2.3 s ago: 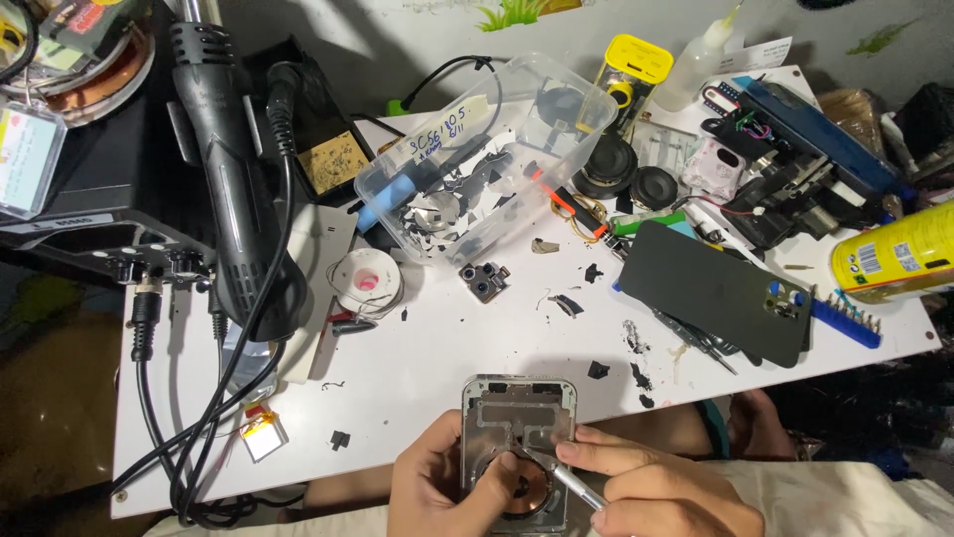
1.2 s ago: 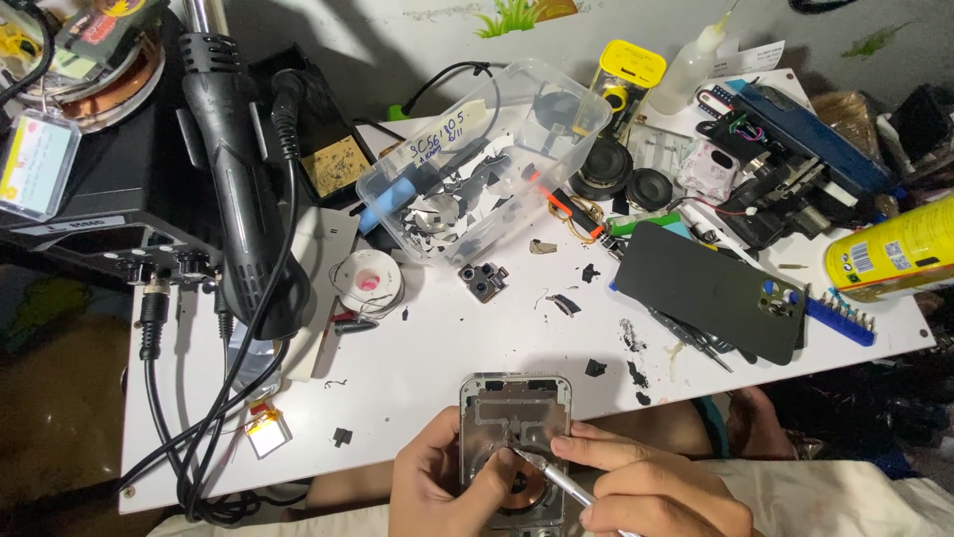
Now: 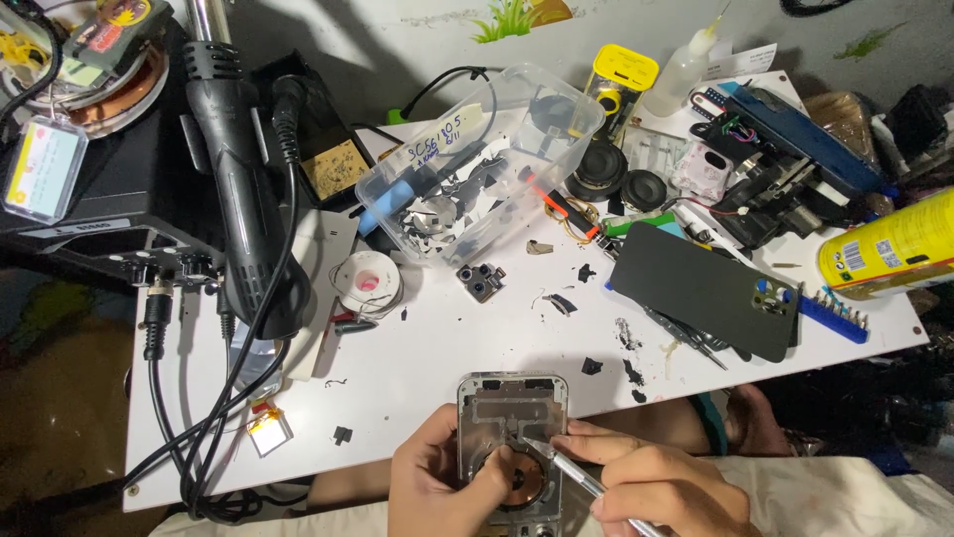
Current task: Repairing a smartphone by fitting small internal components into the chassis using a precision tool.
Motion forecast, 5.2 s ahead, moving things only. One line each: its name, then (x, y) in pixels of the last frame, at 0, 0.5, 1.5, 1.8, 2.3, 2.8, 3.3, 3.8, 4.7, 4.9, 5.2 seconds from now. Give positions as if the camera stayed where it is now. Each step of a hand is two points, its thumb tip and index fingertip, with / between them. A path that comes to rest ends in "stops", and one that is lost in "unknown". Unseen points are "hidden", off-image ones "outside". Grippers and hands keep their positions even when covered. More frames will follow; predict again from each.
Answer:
smartphone chassis with exposed copper coil: (511, 462) (512, 460) (516, 512) (517, 529) outside outside (462, 438) (474, 393) (475, 401) stops
silver precision craft knife: (587, 483) (586, 487) (647, 476) (635, 476) outside outside (796, 512) (646, 321) (641, 381) (657, 435) (671, 471)
small thin adhesive component strip: hidden hidden hidden hidden hidden hidden hidden hidden hidden (565, 397) (574, 453)
left hand: (511, 449)/(507, 444) (479, 449)/(504, 432) (474, 470)/(504, 457) outside/(517, 473) outside/(523, 519) outside/(482, 525) (450, 528)/(433, 377) (445, 464)/(462, 329) (518, 386)/(521, 356) (545, 413)/(552, 399) (553, 464)/(560, 457)
right hand: (596, 498)/(597, 508) (594, 492)/(592, 510) (600, 462)/(575, 400) (583, 485)/(570, 426) outside/(584, 496) outside/(621, 488) (768, 473)/(715, 435) (606, 327)/(596, 307) (579, 360)/(571, 341) (588, 415)/(580, 394) (584, 463)/(585, 432)

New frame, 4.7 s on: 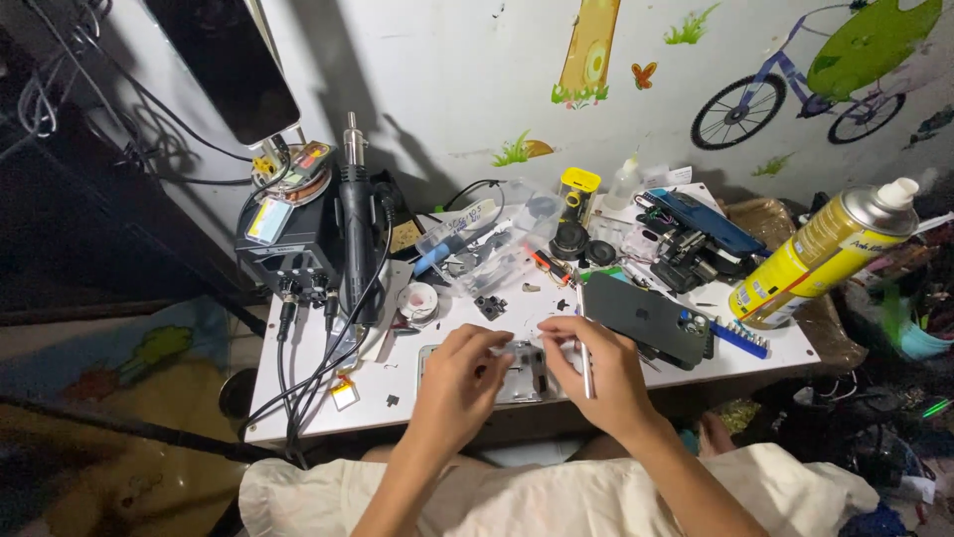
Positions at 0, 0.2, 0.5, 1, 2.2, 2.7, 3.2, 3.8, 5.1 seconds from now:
silver precision craft knife: (586, 355) (589, 376) (593, 390) (640, 452) (649, 495) outside outside outside outside
small thin adhesive component strip: hidden (534, 354) (536, 377) (551, 438) (557, 486) outside outside outside outside
left hand: (509, 355)/(511, 339) (523, 365)/(527, 357) (522, 378)/(528, 380) (539, 441)/(542, 438) (561, 488)/(562, 484) outside outside outside (568, 530)/outside
right hand: (547, 342)/(542, 329) (548, 365)/(542, 350) (543, 388)/(543, 366) (568, 443)/(576, 434) (582, 495)/(576, 482) outside outside outside outside

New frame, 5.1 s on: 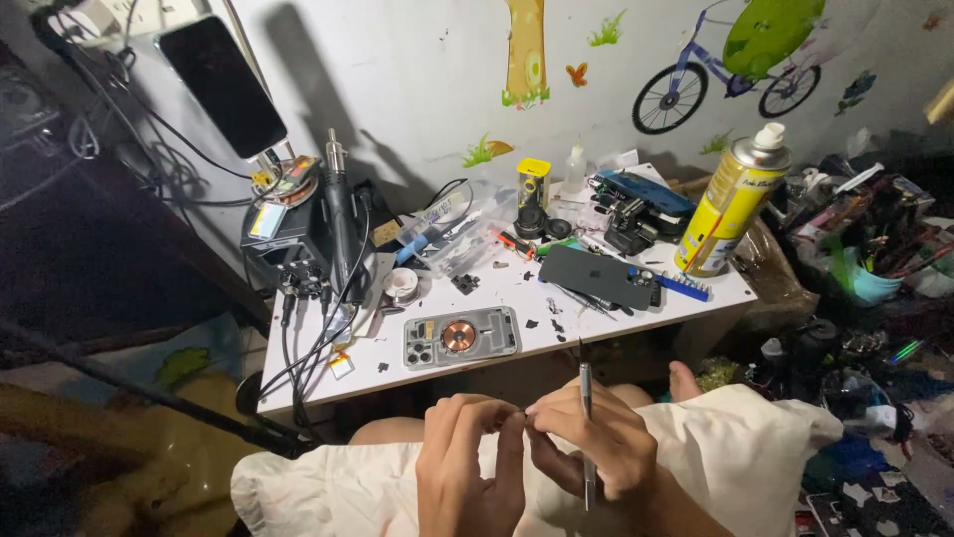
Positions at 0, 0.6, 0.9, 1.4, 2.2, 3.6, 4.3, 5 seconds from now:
silver precision craft knife: (587, 425) (604, 360) (598, 322) (574, 294) (559, 296) (580, 357) (631, 301) (615, 305)
small thin adhesive component strip: (525, 416) (567, 366) (559, 328) (538, 307) (521, 307) (543, 355) hidden hidden
left hand: (512, 413)/(511, 421) (475, 320)/(477, 317) (491, 297)/(492, 303) (511, 287)/(512, 277) (518, 304)/(519, 299) (527, 324)/(528, 332) (489, 336)/(489, 325) (472, 292)/(468, 292)
right hand: (531, 426)/(532, 422) (565, 364)/(564, 368) (569, 330)/(567, 334) (549, 310)/(549, 312) (530, 308)/(531, 314) (554, 367)/(556, 378) (601, 307)/(595, 311) (568, 320)/(566, 333)

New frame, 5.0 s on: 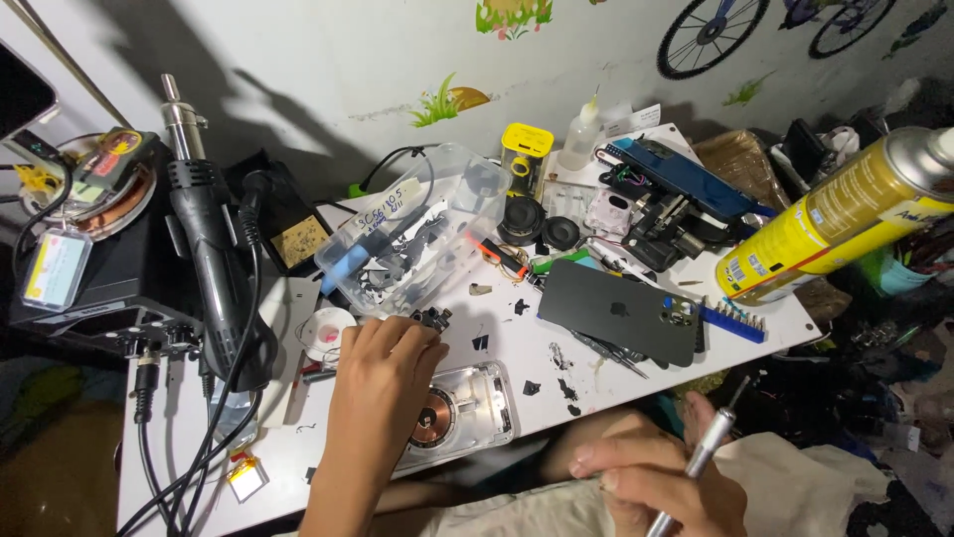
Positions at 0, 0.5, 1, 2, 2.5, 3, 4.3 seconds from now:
smartphone chassis with exposed copper coil: (431, 416) (431, 416) (431, 416) (421, 483) (427, 474) (425, 476) (395, 500)
silver precision craft knife: (701, 455) (657, 471) (582, 415) (497, 444) (483, 454) (484, 463) (495, 497)
left hand: (440, 345)/(433, 345) (422, 360)/(418, 352) (361, 391)/(357, 395) (432, 513)/(428, 455) (432, 509)/(431, 456) (431, 519)/(410, 481) outside
right hand: (619, 475)/(613, 490) (592, 476)/(587, 472) (540, 422)/(531, 422) (467, 475)/(466, 475) (461, 489)/(443, 477) (460, 497)/(446, 486) (457, 518)/(444, 514)

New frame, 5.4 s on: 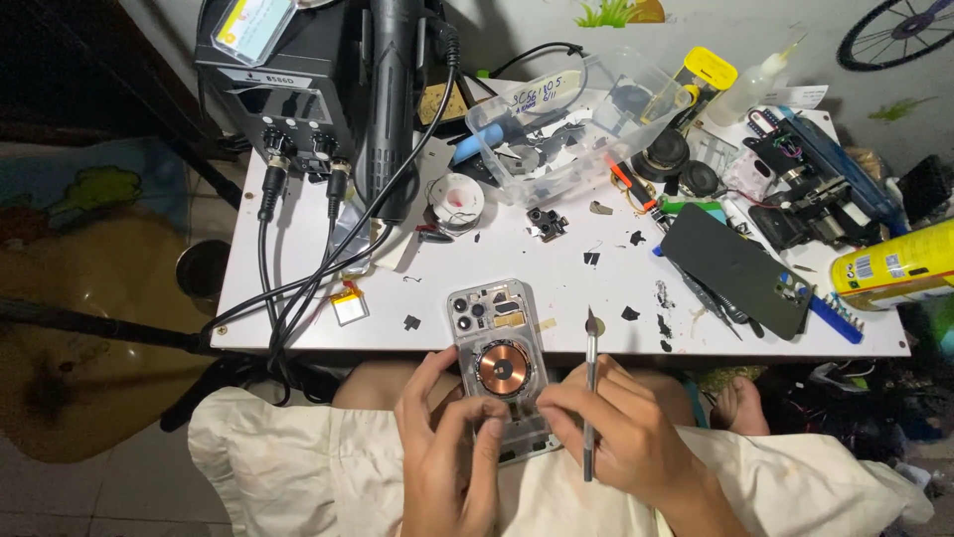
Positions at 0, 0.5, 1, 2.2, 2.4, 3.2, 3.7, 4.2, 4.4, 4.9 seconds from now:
silver precision craft knife: (590, 395) (587, 403) (594, 413) (594, 388) (570, 382) (575, 381) stops
left hand: (490, 421)/(502, 411) (517, 424)/(519, 416) (533, 440)/(528, 434) (462, 405)/(453, 389) (480, 401)/(469, 374) (512, 405)/(521, 361) (508, 409)/(516, 384) (504, 408)/(514, 376) (505, 408)/(515, 373) (505, 407)/(513, 364)
right hand: (545, 406)/(544, 399) (544, 419)/(542, 419) (546, 432)/(545, 432) (559, 403)/(553, 400) (540, 397)/(533, 393) (539, 396)/(531, 379) (539, 400)/(535, 391) (534, 399)/(534, 397) (535, 401)/(537, 399) (528, 395)/(542, 408)

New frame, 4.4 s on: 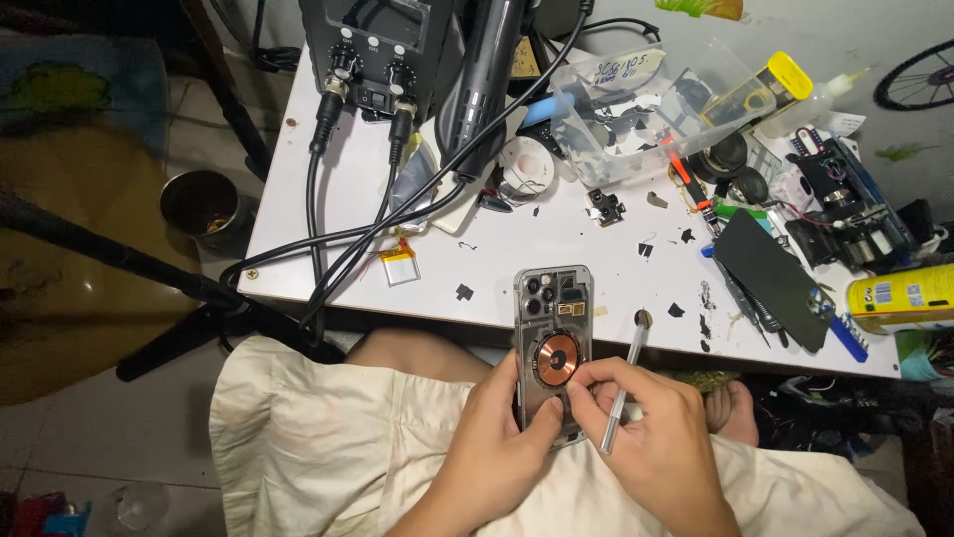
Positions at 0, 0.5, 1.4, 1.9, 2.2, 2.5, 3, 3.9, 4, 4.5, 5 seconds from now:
smartphone chassis with exposed copper coil: (553, 358) (551, 360) (544, 355) (543, 355) (541, 357) (545, 361) (550, 332) (566, 313) (568, 311) (577, 312) (631, 324)
silver precision craft knife: (623, 380) (629, 380) (689, 386) (721, 378) (781, 413) (880, 452) hidden hidden hidden hidden hidden
left hand: (555, 397)/(566, 362) (555, 396)/(561, 351) (547, 389)/(544, 348) (542, 385)/(535, 346) (510, 369)/(514, 346) (511, 373)/(521, 355) (520, 351)/(524, 340) (545, 353)/(526, 346) (552, 357)/(534, 343) (563, 364)/(552, 351) (662, 332)/(664, 299)
right hand: (577, 392)/(578, 390) (572, 385)/(587, 400) (661, 380)/(633, 381) (717, 384)/(682, 379) (843, 426)/(723, 395) (861, 383)/(792, 364) (663, 242)/(654, 215) (628, 222)/(610, 219) (616, 218)/(608, 215) (659, 242)/(641, 252) (683, 303)/(671, 277)

